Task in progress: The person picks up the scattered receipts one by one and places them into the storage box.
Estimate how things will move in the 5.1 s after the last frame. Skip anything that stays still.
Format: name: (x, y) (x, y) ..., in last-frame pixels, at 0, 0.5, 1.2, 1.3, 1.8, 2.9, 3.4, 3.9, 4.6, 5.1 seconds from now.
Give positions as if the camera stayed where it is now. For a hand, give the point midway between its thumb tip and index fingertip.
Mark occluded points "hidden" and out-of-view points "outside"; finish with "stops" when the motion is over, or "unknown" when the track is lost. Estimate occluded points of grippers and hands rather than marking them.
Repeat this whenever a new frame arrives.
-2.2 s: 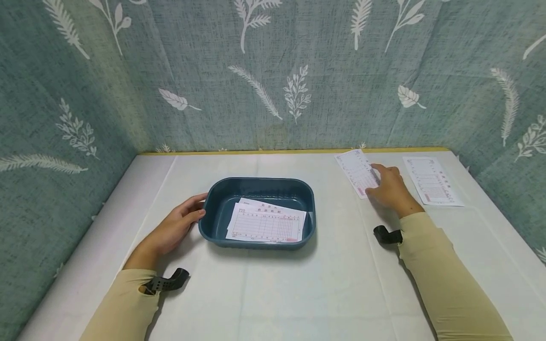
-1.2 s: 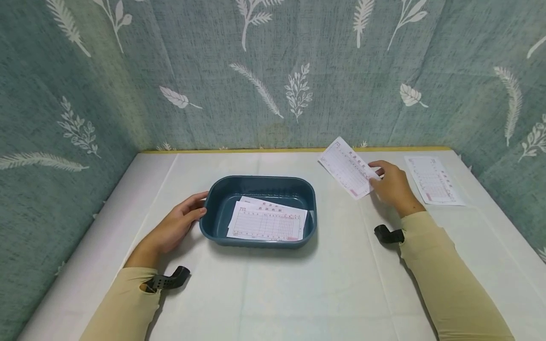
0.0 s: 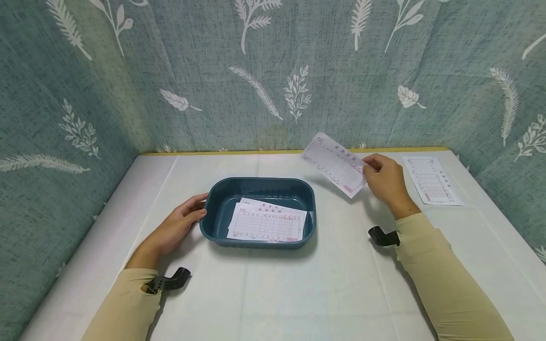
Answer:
white paper receipt with red print: (335, 165) (326, 162) (313, 172) (313, 172) (303, 178) (281, 199) (274, 209) (274, 213) (272, 218) (270, 219)
right hand: (356, 163) (348, 160) (335, 167) (334, 167) (326, 173) (302, 192) (294, 202) (291, 205) (290, 209) (289, 212)

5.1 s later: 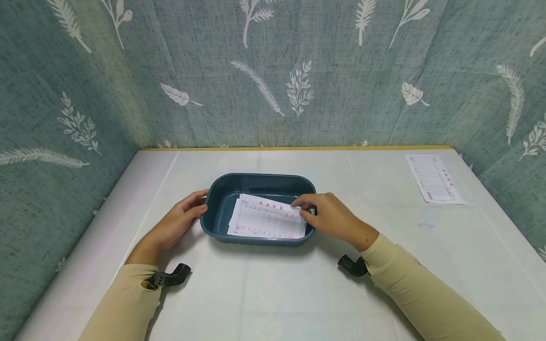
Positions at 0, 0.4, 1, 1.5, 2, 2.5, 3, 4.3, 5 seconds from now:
right hand: (290, 210) (290, 211) (290, 211) (291, 208) (299, 202) (331, 207) (347, 198) (399, 179) (439, 178)

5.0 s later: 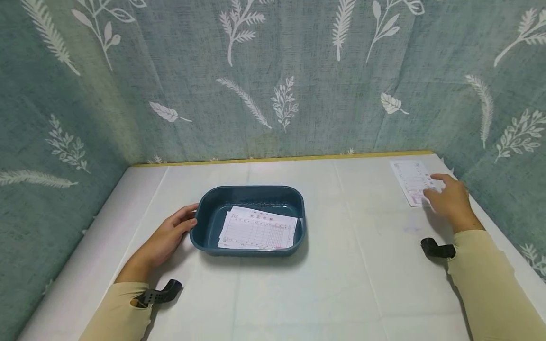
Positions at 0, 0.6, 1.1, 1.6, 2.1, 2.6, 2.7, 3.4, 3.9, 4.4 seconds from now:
white paper receipt with red print: (416, 182) (416, 182) (417, 181) (416, 178) (412, 175) (395, 174) (394, 175) (378, 175) (364, 176) (342, 179)
right hand: (421, 182) (428, 189) (429, 190) (430, 187) (429, 180) (418, 175) (416, 175) (399, 174) (386, 172) (368, 174)

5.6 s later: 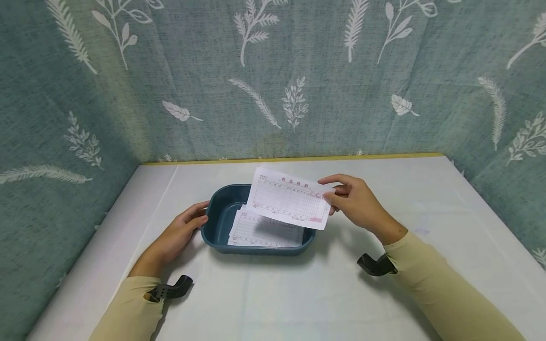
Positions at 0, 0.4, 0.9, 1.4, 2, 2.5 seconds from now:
white paper receipt with red print: (290, 198) (271, 211) (274, 217) (271, 224) (270, 226) (266, 229)
right hand: (313, 191) (291, 200) (290, 205) (287, 208) (288, 213) (287, 215)

